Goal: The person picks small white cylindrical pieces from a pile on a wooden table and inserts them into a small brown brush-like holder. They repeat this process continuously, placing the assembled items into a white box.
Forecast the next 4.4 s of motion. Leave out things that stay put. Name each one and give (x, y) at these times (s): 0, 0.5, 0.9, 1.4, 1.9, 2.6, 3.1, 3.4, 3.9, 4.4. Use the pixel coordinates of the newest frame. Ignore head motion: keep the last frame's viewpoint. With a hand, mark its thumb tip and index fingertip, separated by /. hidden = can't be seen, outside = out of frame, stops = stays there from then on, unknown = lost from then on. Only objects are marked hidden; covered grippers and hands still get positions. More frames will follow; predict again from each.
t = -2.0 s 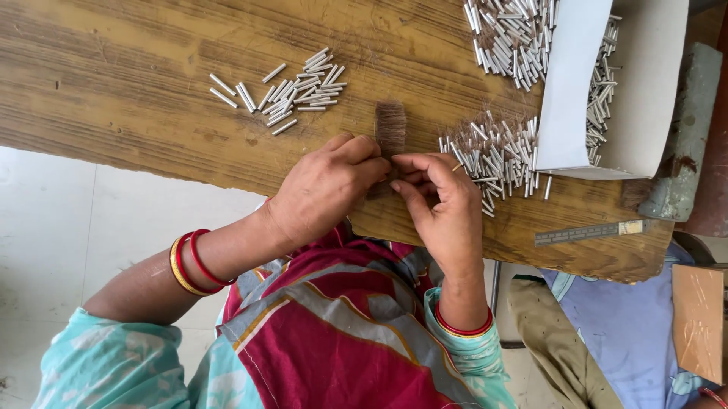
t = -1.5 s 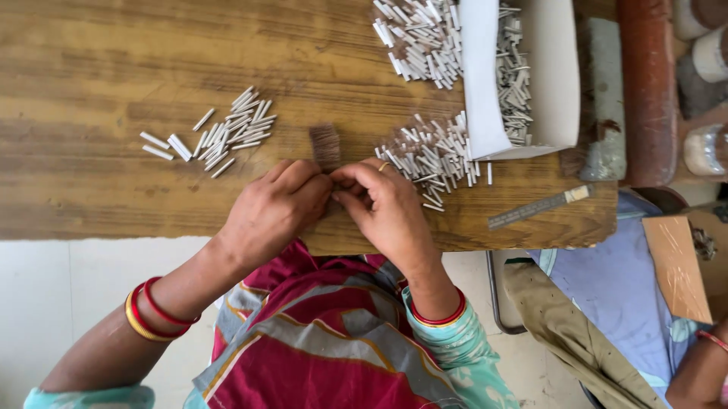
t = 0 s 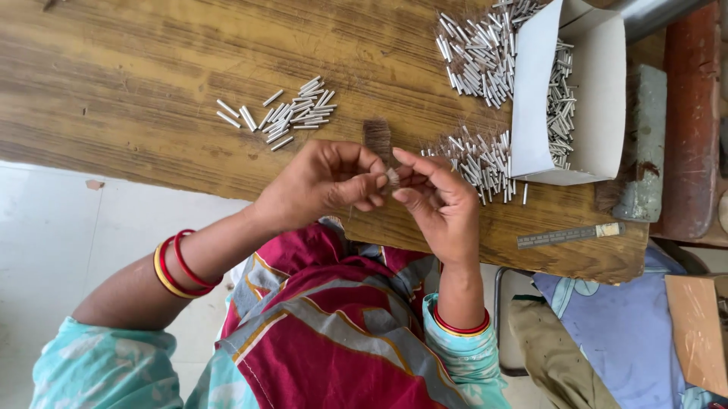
small white tube: (273, 98) (273, 98) (273, 98) (273, 98) (327, 134) (407, 187) (403, 188) (398, 187) (398, 186) (407, 184)
small tuft of brown bristles: (391, 178) (402, 188) (401, 182) (398, 187) (426, 179) (429, 182) (431, 181) (423, 181) (417, 179) (417, 179)
left hand: (374, 179)/(382, 183) (381, 188)/(391, 194) (380, 179)/(391, 183) (374, 184)/(383, 190) (289, 88)/(285, 84) (396, 190)/(405, 179) (395, 198)/(408, 146) (386, 197)/(406, 154) (388, 198)/(403, 153) (388, 190)/(395, 154)
right hand: (395, 192)/(402, 156) (398, 193)/(398, 182) (405, 182)/(405, 178) (387, 190)/(391, 179) (421, 182)/(419, 177) (418, 179)/(420, 179) (420, 182)/(419, 175) (411, 183)/(412, 174) (420, 187)/(426, 162) (408, 185)/(405, 177)

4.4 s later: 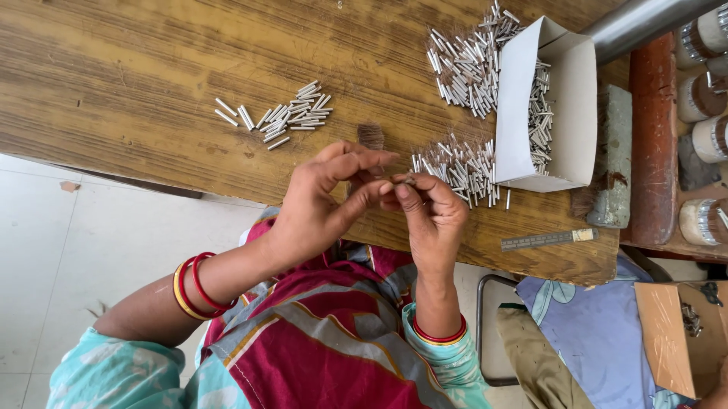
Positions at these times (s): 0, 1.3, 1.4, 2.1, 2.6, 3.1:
strip of brown bristles: (371, 139) (371, 139) (371, 139) (371, 139) (371, 139) (356, 188)
small white tube: (403, 182) (398, 200) (399, 198) hidden hidden hidden
small tuft of brown bristles: (409, 182) (397, 202) (397, 203) hidden hidden hidden
left hand: (383, 189)/(391, 156) (377, 203)/(385, 195) (375, 199)/(380, 194) (369, 178)/(388, 141) (325, 179)/(333, 129) (308, 174)/(337, 125)
right hand: (401, 187)/(398, 180) (395, 206)/(407, 202) (395, 206)/(407, 205) (443, 178)/(451, 164) (468, 192)/(440, 136) (444, 178)/(407, 124)

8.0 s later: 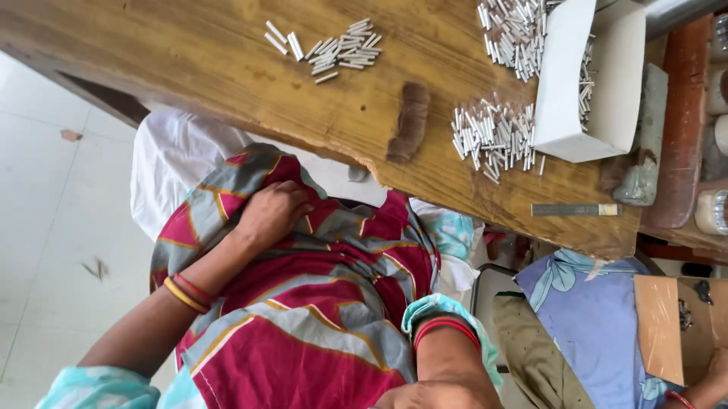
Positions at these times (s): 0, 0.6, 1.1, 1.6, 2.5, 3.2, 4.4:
small tuft of brown bristles: hidden hidden hidden hidden (317, 152) (320, 137) (304, 135)
left hand: (311, 214)/(309, 205) (217, 135)/(245, 70) (289, 153)/(295, 127) (297, 174)/(304, 154) (306, 172)/(305, 146) (304, 140)/(322, 143) (273, 144)/(287, 144)
right hand: (408, 374)/(414, 363) (443, 114)/(401, 48) (351, 132)/(348, 95) (322, 159)/(315, 134) (320, 159)/(318, 145) (324, 142)/(326, 130) (301, 138)/(301, 129)

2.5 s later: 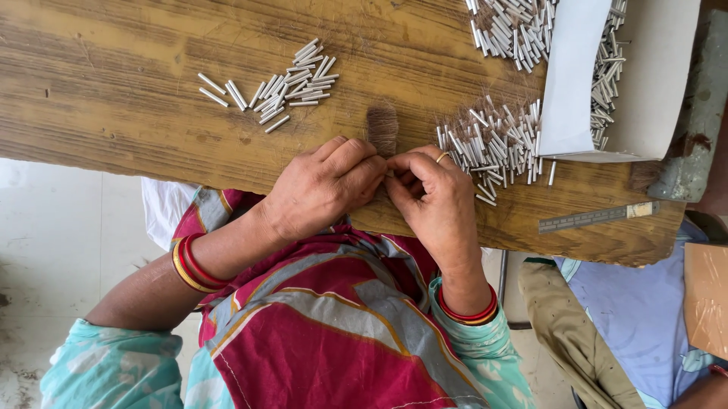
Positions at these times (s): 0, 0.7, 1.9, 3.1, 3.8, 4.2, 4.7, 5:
small white tube: (213, 98) (213, 98) (213, 98) (405, 156) (397, 154) (396, 157) (398, 154) (404, 152)
small tuft of brown bristles: (389, 172) (401, 161) (386, 155) (434, 151) (432, 145) (423, 152) (423, 148) (427, 143)
left hand: (373, 189)/(381, 165) (385, 162)/(400, 166) (355, 157)/(366, 159) (396, 152)/(408, 157) (376, 169)/(405, 106) (366, 178)/(401, 116) (372, 181)/(408, 113) (380, 168)/(392, 99)
right hand: (390, 178)/(392, 165) (404, 168)/(409, 157) (381, 157)/(384, 148) (422, 152)/(425, 149) (419, 148)/(419, 140) (407, 153)/(412, 142) (413, 153)/(417, 136) (416, 150)/(412, 138)

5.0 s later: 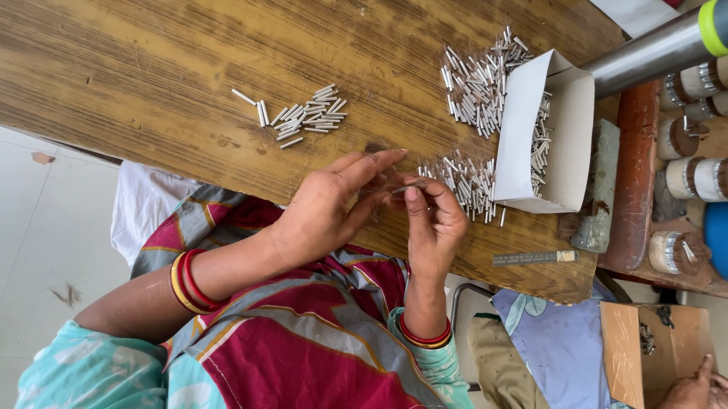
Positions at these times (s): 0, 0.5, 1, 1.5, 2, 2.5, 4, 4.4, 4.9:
small white tube: (402, 189) (392, 200) hidden hidden hidden hidden hidden hidden hidden
small tuft of brown bristles: (417, 185) (402, 198) hidden hidden hidden hidden hidden hidden hidden
left hand: (383, 199)/(401, 146) (382, 201)/(394, 191) (360, 196)/(415, 159) (391, 218)/(412, 152) (344, 165)/(367, 124) (362, 214)/(375, 198) (378, 201)/(386, 206) (380, 199)/(387, 205) (379, 189)/(386, 195)
right hand: (408, 190)/(406, 181) (398, 200)/(418, 187) (412, 196)/(435, 185) (452, 193)/(479, 189) (476, 195)/(456, 143) (391, 209)/(397, 195) (389, 214)/(397, 184) (393, 205)/(398, 195) (437, 199)/(442, 185)

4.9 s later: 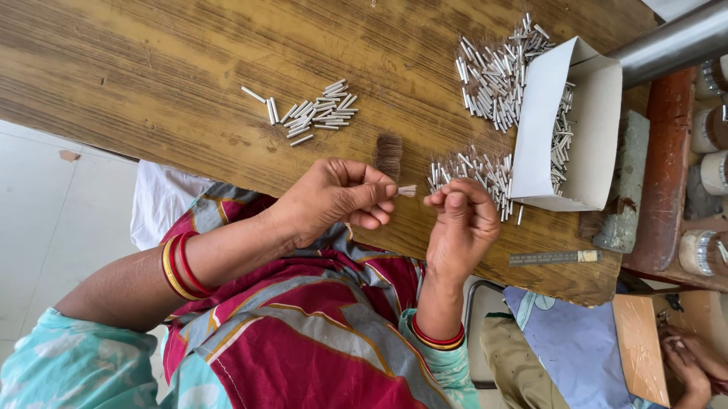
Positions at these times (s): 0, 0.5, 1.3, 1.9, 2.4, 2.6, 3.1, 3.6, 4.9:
small white tube: (254, 94) (254, 94) (406, 193) (404, 193) (401, 192) (400, 191) (403, 191) (408, 183) hidden
small tuft of brown bristles: (406, 191) (403, 189) (429, 195) (429, 191) (424, 192) (417, 193) (416, 194) (413, 188) hidden
left hand: (383, 187)/(391, 193) (333, 166)/(341, 162) (391, 191)/(403, 194) (388, 203)/(415, 155) (381, 206)/(414, 157) (376, 212)/(412, 159) (377, 214)/(414, 158) (383, 190)/(403, 157) (347, 213)/(376, 191)
right hand: (443, 197)/(449, 183) (394, 190)/(397, 186) (419, 197)/(424, 191) (422, 190)/(421, 186) (412, 191)/(413, 185) (407, 194)/(410, 185) (413, 198)/(420, 181) (412, 195)/(415, 183) (437, 189)/(456, 181)

